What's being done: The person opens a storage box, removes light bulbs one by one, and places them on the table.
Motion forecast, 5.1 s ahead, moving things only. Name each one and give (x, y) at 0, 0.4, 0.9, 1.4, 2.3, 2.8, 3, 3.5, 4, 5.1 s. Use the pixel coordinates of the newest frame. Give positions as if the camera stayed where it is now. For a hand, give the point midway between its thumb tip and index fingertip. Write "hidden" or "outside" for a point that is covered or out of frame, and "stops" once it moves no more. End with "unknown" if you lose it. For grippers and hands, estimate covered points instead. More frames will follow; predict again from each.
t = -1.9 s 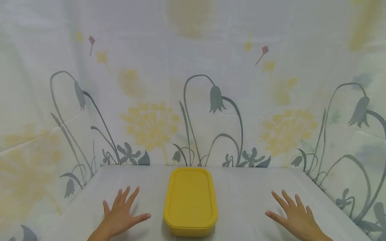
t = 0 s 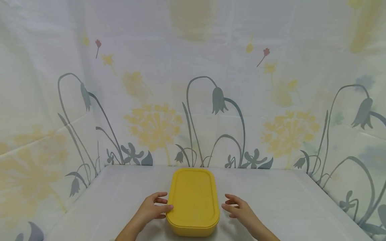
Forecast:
yellow plastic lid: (193, 197) (193, 197) (193, 197) (193, 195) (183, 185) (172, 183) (166, 182) (151, 182) (138, 185) (125, 204)
left hand: (172, 199) (174, 200) (174, 200) (173, 197) (163, 188) (152, 186) (145, 185) (130, 186) (116, 188) (105, 208)
right hand: (225, 198) (218, 200) (217, 201) (217, 200) (208, 190) (197, 188) (191, 187) (177, 188) (163, 192) (147, 214)

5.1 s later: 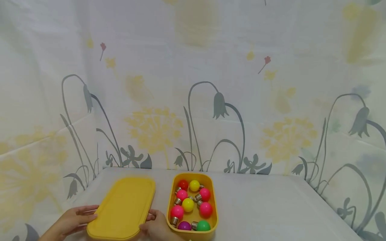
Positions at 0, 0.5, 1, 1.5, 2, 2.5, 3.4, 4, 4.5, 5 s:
pink light bulb: (182, 196) (182, 196) (182, 196) (182, 196) (182, 196) (182, 196) (182, 196) (184, 201) (184, 198) (192, 191)
left hand: (103, 211) (104, 217) (111, 209) (147, 197) (169, 201) (174, 207) (179, 210) stops

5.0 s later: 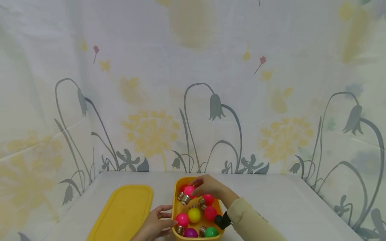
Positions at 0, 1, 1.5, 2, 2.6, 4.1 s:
pink light bulb: (189, 193) (209, 191) (220, 191) (230, 189) (234, 189) (232, 197)
right hand: (192, 190) (213, 189) (224, 188) (234, 186) (238, 187) (239, 193)

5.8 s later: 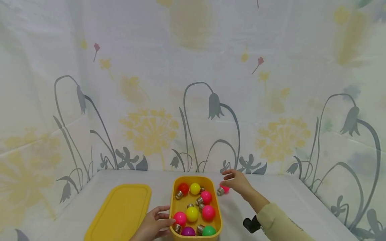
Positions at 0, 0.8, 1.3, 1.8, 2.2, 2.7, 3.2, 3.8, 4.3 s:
red light bulb: (182, 189) (182, 189) (182, 189) (182, 189) (182, 189) (182, 196) (179, 202) (178, 201) (184, 198)
right hand: (222, 178) (205, 177) (198, 175) (192, 178) (188, 185) (186, 192) (183, 199) (183, 197) (188, 195)

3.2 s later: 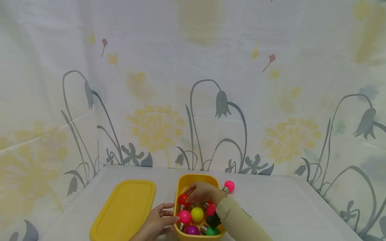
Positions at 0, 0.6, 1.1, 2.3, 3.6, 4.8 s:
red light bulb: (183, 201) (183, 200) (188, 197) (210, 198) (237, 198) (239, 194)
right hand: (187, 197) (187, 196) (193, 194) (215, 196) (241, 197) (244, 192)

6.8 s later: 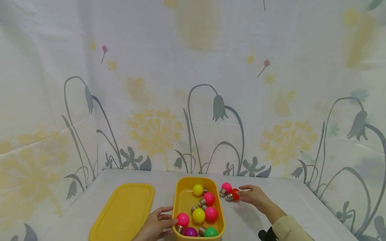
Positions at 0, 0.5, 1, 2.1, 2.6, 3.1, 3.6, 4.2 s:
yellow light bulb: (199, 190) (199, 190) (199, 190) (199, 190) (199, 190) (187, 193) (185, 195) (183, 200)
right hand: (240, 190) (235, 186) (228, 181) (205, 175) (199, 178) (192, 184) (187, 193) (184, 198)

